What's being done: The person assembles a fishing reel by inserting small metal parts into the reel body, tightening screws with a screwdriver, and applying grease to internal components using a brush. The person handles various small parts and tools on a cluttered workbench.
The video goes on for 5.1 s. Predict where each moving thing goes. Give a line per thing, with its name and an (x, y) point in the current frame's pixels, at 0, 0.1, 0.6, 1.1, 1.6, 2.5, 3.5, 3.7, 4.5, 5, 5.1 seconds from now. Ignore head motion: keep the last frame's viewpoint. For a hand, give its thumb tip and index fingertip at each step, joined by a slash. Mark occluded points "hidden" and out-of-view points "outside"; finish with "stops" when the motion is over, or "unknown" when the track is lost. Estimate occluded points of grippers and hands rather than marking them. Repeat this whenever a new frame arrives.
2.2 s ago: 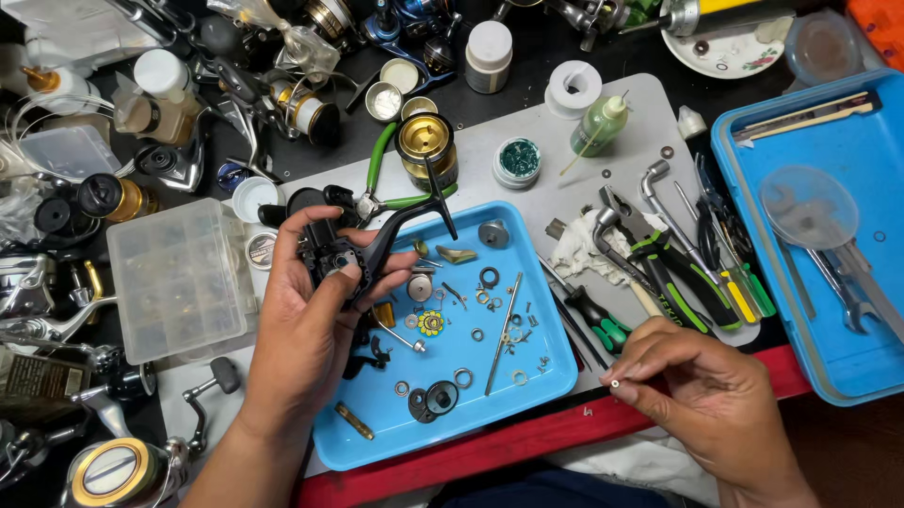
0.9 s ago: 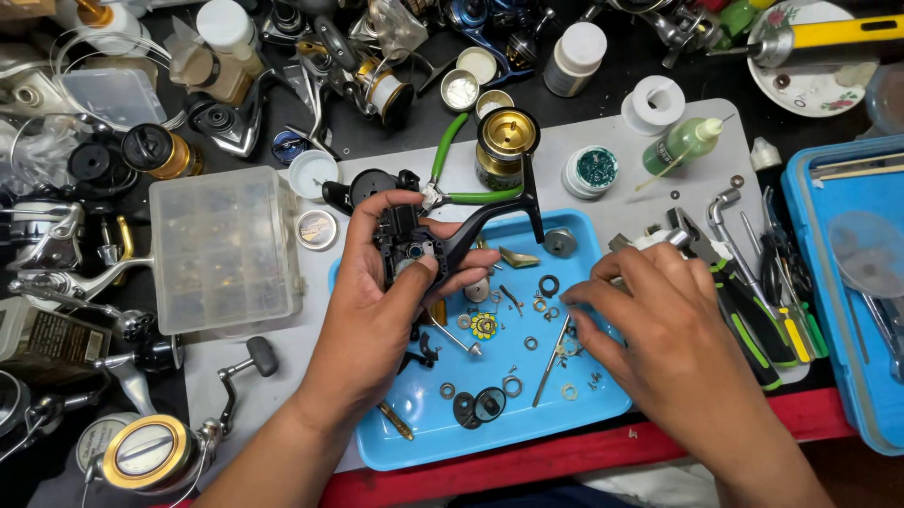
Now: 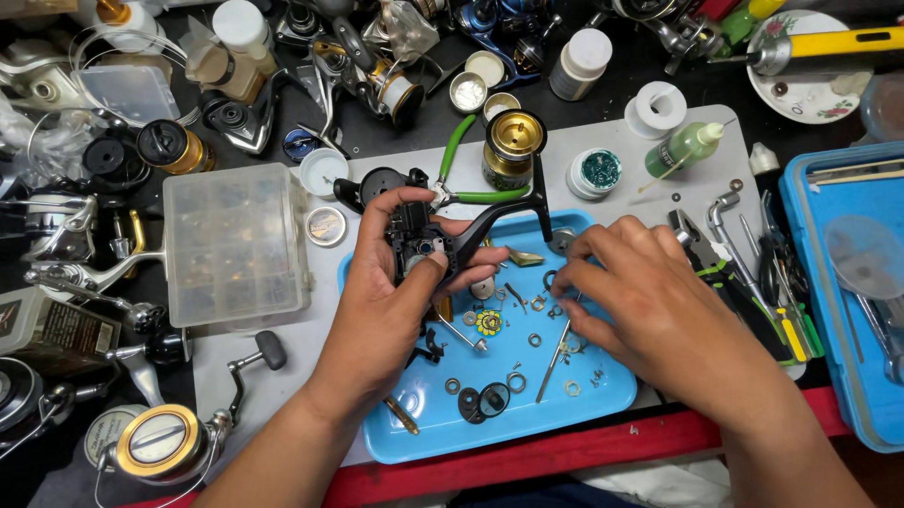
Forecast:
black fishing reel body: (429, 250) (428, 250) (429, 248) (433, 253) (434, 254) (461, 269) (461, 266) (472, 275) (436, 439) (358, 428) (358, 421)
left hand: (442, 246)/(432, 198) (442, 248)/(433, 199) (440, 248)/(431, 199) (442, 250)/(436, 202) (444, 253)/(437, 204) (470, 269)/(470, 218) (466, 255)/(467, 217) (482, 272)/(481, 223) (452, 440)/(436, 376) (372, 428)/(344, 363) (373, 421)/(346, 354)
right hand: (564, 310)/(563, 289) (557, 311)/(549, 293) (555, 307)/(561, 297) (656, 428)/(685, 419) (665, 416)/(672, 400) (652, 412)/(661, 388) (674, 409)/(681, 398) (676, 417)/(679, 401) (613, 409)/(617, 396) (605, 394)/(615, 386) (609, 401)/(610, 394)

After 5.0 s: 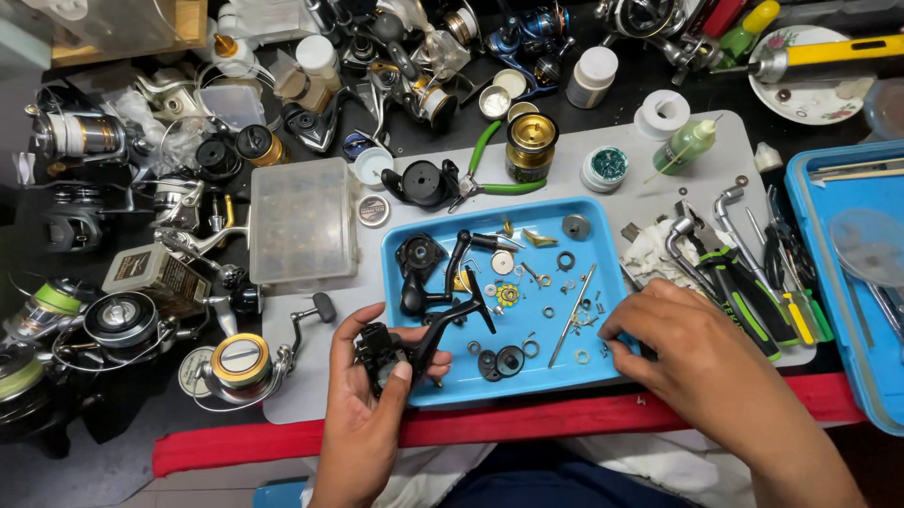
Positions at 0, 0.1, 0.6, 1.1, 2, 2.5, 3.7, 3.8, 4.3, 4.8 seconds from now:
black fishing reel body: (391, 361) (391, 353) (464, 249) (477, 230) (473, 218) (470, 222) (456, 222) stops
left hand: (403, 361)/(382, 311) (403, 352)/(385, 302) (481, 252)/(473, 177) (486, 236)/(470, 160) (464, 234)/(459, 161) (461, 210)/(479, 184) (433, 198)/(461, 186) stops
right hand: (605, 353)/(614, 346) (608, 357)/(609, 352) (523, 270)/(493, 256) (523, 259)/(499, 237) (542, 228)/(498, 220) (531, 235)/(493, 230) (607, 344)/(621, 342) (605, 338)/(618, 333) (553, 311)/(550, 301) (671, 281)/(667, 267)

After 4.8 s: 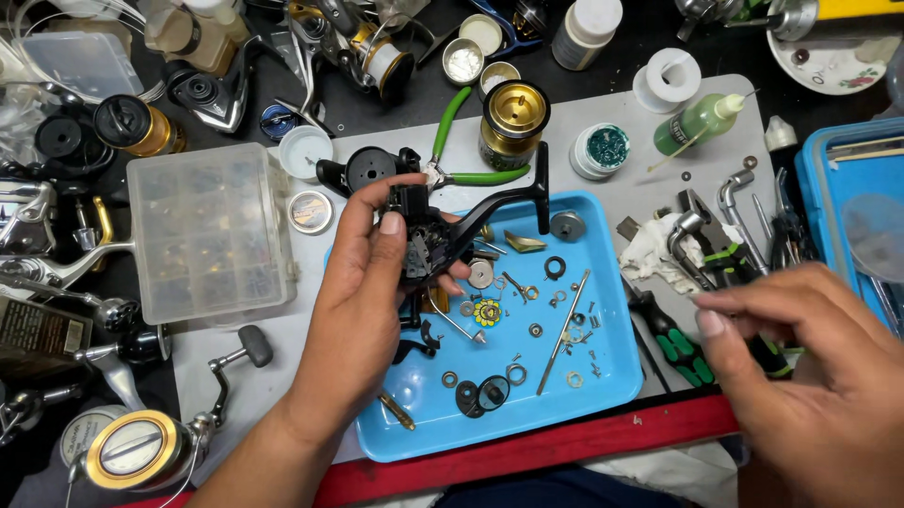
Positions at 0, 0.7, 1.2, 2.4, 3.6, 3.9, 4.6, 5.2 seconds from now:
black fishing reel body: (425, 243) (427, 237) (448, 242) (451, 249) (445, 253) (444, 253) (451, 255) (461, 252)
left hand: (395, 217)/(424, 184) (402, 208)/(424, 175) (423, 216)/(440, 182) (429, 223)/(449, 189) (418, 226)/(442, 192) (418, 226)/(443, 194) (428, 226)/(451, 190) (440, 224)/(459, 190)
right hand: (708, 314)/(703, 294) (678, 383)/(672, 366) (689, 383)/(684, 369) (609, 368)/(604, 347) (536, 353)/(535, 338) (519, 370)/(522, 354) (639, 404)/(659, 398) (652, 416)/(700, 397)

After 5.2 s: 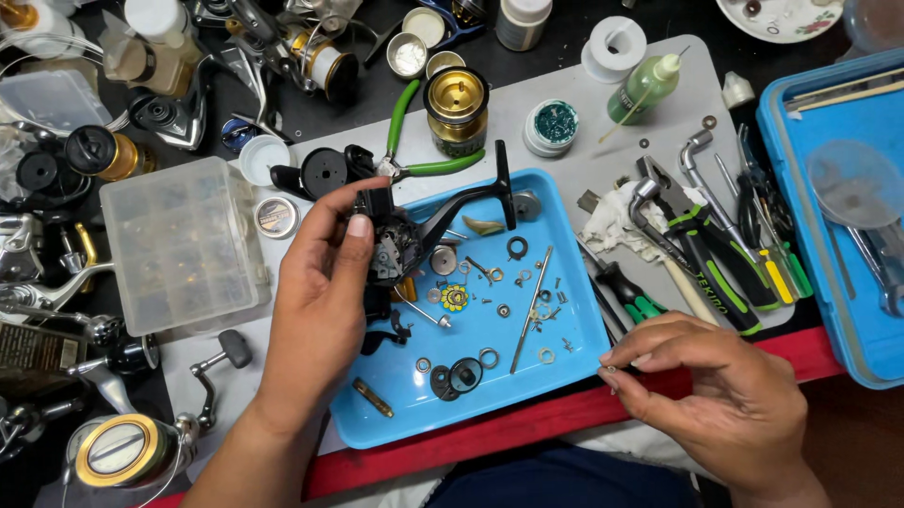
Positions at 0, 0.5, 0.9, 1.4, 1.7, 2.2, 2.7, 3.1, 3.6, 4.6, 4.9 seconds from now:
black fishing reel body: (391, 243) (377, 233) (379, 235) (376, 236) (358, 225) (316, 344) (276, 464) (288, 460) (330, 361) (329, 208) (309, 209)
left hand: (363, 217)/(385, 183) (347, 211)/(362, 172) (355, 215)/(370, 178) (352, 220)/(356, 169) (331, 209)/(337, 165) (273, 335)/(288, 279) (230, 467)/(239, 414) (251, 461)/(263, 406) (301, 376)/(293, 323) (299, 202)/(290, 159) (282, 205)/(280, 162)
right hand: (602, 385)/(641, 362) (596, 369)/(612, 357) (487, 342)/(498, 336) (609, 275)/(623, 270) (626, 309)/(642, 303) (544, 342)/(547, 316) (522, 315)/(530, 298) (497, 333)/(499, 316) (591, 342)/(590, 330) (449, 251)/(436, 229) (443, 232)/(437, 220)

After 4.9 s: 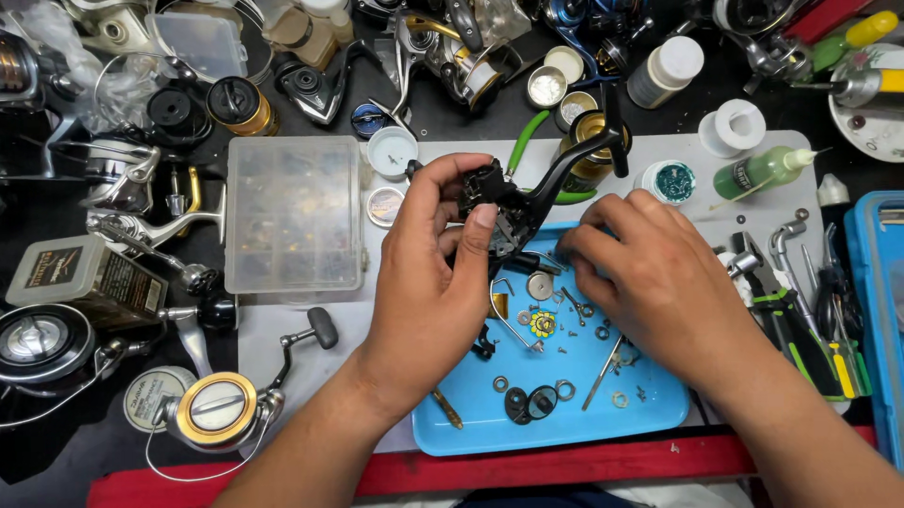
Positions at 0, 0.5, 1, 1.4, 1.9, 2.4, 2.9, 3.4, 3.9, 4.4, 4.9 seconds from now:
black fishing reel body: (506, 214) (499, 212) (512, 215) (521, 220) (525, 221) (534, 222) (544, 238) (575, 260) (557, 245) (551, 238) (559, 239)
left hand: (486, 206)/(487, 164) (478, 202)/(479, 157) (493, 205)/(490, 161) (504, 207)/(502, 165) (512, 210)/(506, 170) (517, 213)/(509, 169) (535, 219)/(524, 180) (571, 243)/(564, 201) (538, 223)/(553, 188) (534, 230)/(550, 182) (554, 262)/(551, 197)
right hand: (575, 261)/(574, 248) (560, 266)/(568, 256) (693, 360)/(675, 366) (689, 390)/(677, 387) (659, 385)/(673, 392) (715, 379)/(690, 362) (747, 428)/(743, 416) (746, 421)/(745, 406) (583, 365)/(591, 357) (581, 367)/(590, 357) (614, 261)/(629, 256)

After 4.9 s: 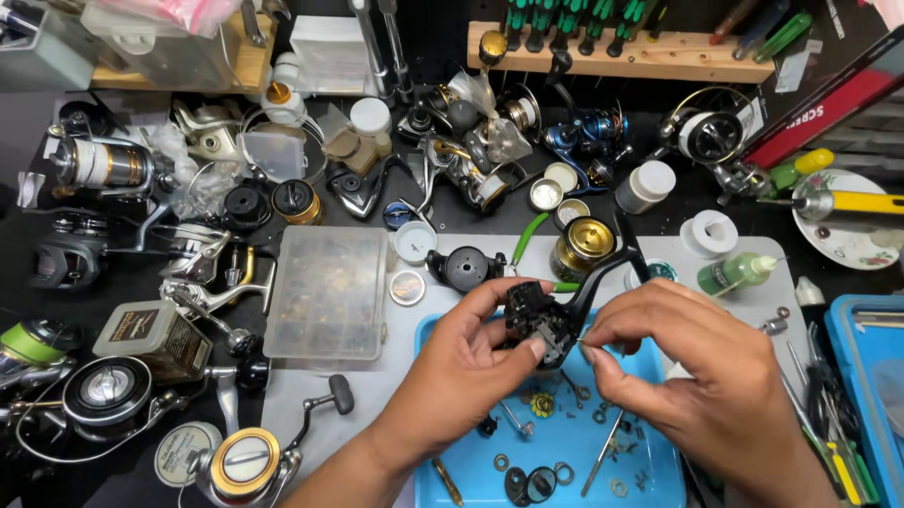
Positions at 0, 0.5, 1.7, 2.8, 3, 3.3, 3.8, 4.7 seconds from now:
black fishing reel body: (547, 325) (541, 331) (537, 330) (540, 332) (541, 332) (534, 330) (532, 331) (573, 388)
tiny metal screw: (582, 341) (568, 329) hidden hidden hidden hidden hidden hidden
left hand: (542, 344)/(540, 289) (547, 340)/(543, 300) (544, 344)/(542, 311) (553, 348)/(551, 307) (546, 350)/(553, 305) (543, 343)/(546, 306) (542, 343)/(544, 311) (595, 403)/(602, 372)
right hand: (585, 346)/(597, 342) (580, 338)/(594, 326) (567, 349)/(573, 332) (567, 349)/(568, 334) (567, 346)/(568, 334) (567, 350)/(560, 330) (573, 368)/(554, 336) (709, 484)/(724, 450)

